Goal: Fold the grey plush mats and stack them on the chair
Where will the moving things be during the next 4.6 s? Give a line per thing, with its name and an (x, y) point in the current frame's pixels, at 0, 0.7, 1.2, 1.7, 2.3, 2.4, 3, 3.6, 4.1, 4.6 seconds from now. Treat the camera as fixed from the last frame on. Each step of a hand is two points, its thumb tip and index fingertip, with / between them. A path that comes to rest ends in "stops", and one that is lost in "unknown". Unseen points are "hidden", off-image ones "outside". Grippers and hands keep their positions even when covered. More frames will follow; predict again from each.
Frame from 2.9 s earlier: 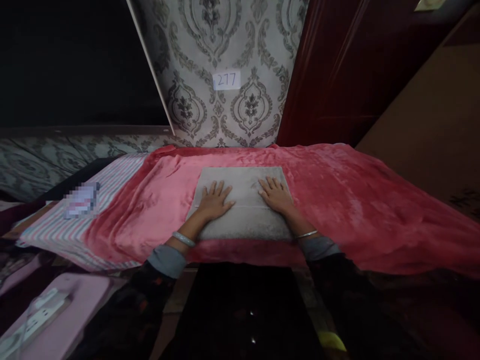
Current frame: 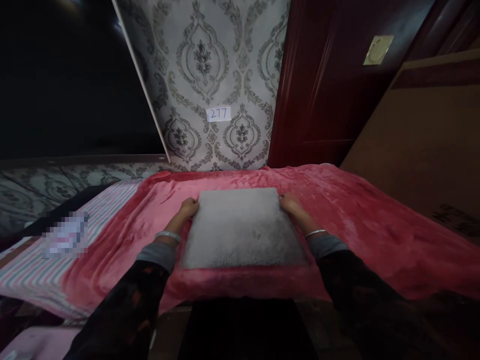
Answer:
left hand: (199, 200)/(198, 201) (227, 208)/(221, 200) (217, 207)/(212, 201) (217, 207)/(212, 201) (217, 206)/(212, 200) (218, 207)/(212, 201) (241, 236)/(234, 218) (230, 216)/(228, 206) (225, 211)/(216, 203) (203, 211)/(197, 208)
right hand: (274, 193)/(274, 194) (255, 205)/(256, 197) (241, 198)/(242, 191) (256, 199)/(258, 192) (255, 221)/(256, 208) (255, 223)/(255, 210) (256, 222)/(256, 209) (251, 213)/(252, 201) (258, 213)/(259, 203) (273, 209)/(282, 201)

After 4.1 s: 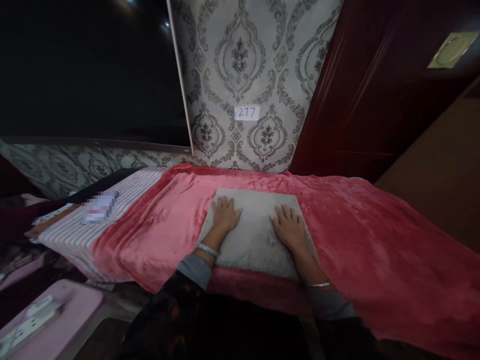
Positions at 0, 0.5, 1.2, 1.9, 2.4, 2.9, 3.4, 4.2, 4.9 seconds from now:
left hand: (240, 209)/(232, 200) (219, 206)/(214, 201) (269, 221)/(270, 211) (240, 205)/(234, 196) (233, 198)/(226, 193) (243, 202)/(241, 195) (227, 208)/(225, 198) (242, 246)/(236, 225) (252, 242)/(255, 230)
right hand: (274, 218)/(277, 208) (292, 216)/(302, 209) (270, 212)/(269, 203) (272, 202)/(274, 195) (272, 204)/(275, 197) (273, 204)/(275, 197) (273, 208)/(275, 200) (279, 248)/(277, 231) (276, 241)/(270, 227)

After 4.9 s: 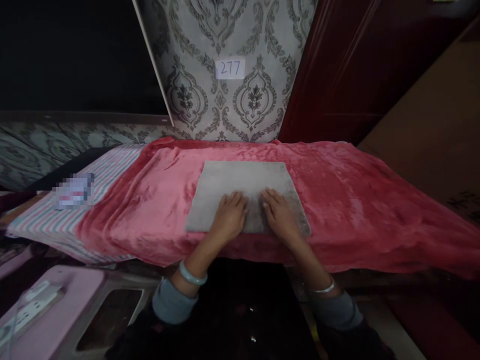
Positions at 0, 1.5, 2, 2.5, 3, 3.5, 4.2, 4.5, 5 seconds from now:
left hand: (242, 209)/(244, 198) (226, 209)/(218, 194) (226, 209)/(219, 194) (229, 208)/(224, 194) (279, 217)/(275, 200) (212, 204)/(206, 191) (251, 185)/(248, 173) (235, 178)/(230, 169) (240, 168)/(238, 162)
right hand: (265, 205)/(259, 194) (239, 213)/(241, 196) (287, 213)/(289, 197) (291, 192)/(289, 181) (298, 193)/(290, 186) (296, 193)/(287, 186) (255, 177)/(256, 169) (255, 177)/(256, 170) (254, 166)/(253, 160)

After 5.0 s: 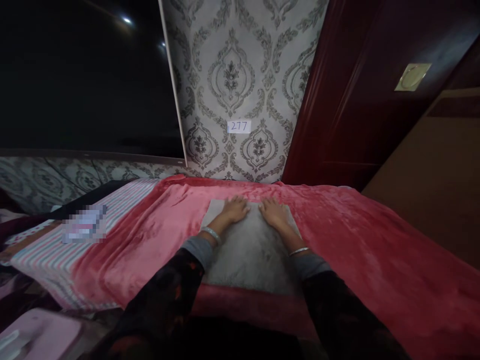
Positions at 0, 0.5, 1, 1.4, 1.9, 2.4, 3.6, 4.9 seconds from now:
left hand: (247, 210)/(245, 203) (240, 211)/(235, 203) (226, 208)/(219, 201) (235, 215)/(231, 206) (235, 214)/(231, 205) (234, 214)/(231, 206) (223, 248)/(218, 230) (233, 224)/(230, 212)
right hand: (260, 209)/(260, 202) (259, 214)/(259, 206) (259, 214)/(259, 206) (259, 213)/(260, 206) (269, 211)/(274, 205) (265, 226)/(270, 215) (263, 256)/(262, 239) (266, 224)/(269, 214)

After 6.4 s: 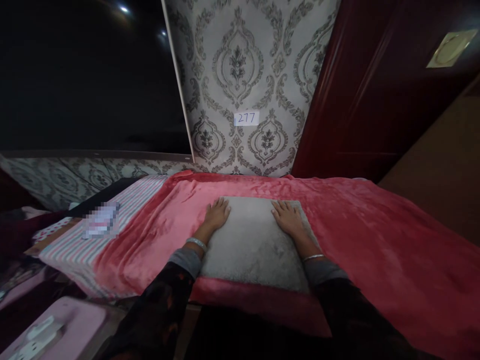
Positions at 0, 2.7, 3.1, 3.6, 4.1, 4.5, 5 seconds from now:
grey plush mat: (256, 238) (261, 234) (268, 226) (272, 228) (272, 227) (268, 229) (268, 229)
left hand: (229, 209)/(228, 202) (230, 208)/(226, 208) (246, 169)/(243, 167) (267, 215)/(272, 202) (235, 232)/(230, 225) (233, 229)/(233, 219) (230, 228)/(230, 222)
right hand: (274, 211)/(273, 203) (298, 215)/(294, 216) (320, 232)/(317, 230) (290, 254)/(290, 253) (294, 257)/(295, 253) (277, 262)/(283, 260) (324, 265)/(323, 258)

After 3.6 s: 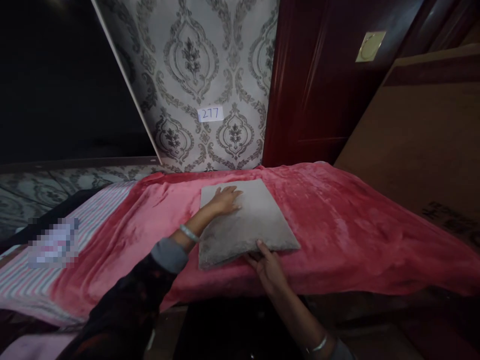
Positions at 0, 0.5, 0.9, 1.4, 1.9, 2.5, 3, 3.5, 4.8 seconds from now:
left hand: (237, 209)/(241, 195) (206, 230)/(204, 224) (205, 228)/(205, 218) (203, 227)/(204, 221) (207, 231)/(201, 215) (224, 254)/(232, 247) (210, 265)/(217, 260) (218, 257)/(220, 260) (218, 266)/(220, 267)
right hand: (256, 241)/(258, 239) (262, 242)/(263, 238) (247, 250)/(252, 247) (286, 244)/(286, 238) (284, 247)/(286, 232) (259, 255)/(250, 240) (254, 249)/(243, 242) (272, 253)/(256, 237) (295, 252)/(280, 232)

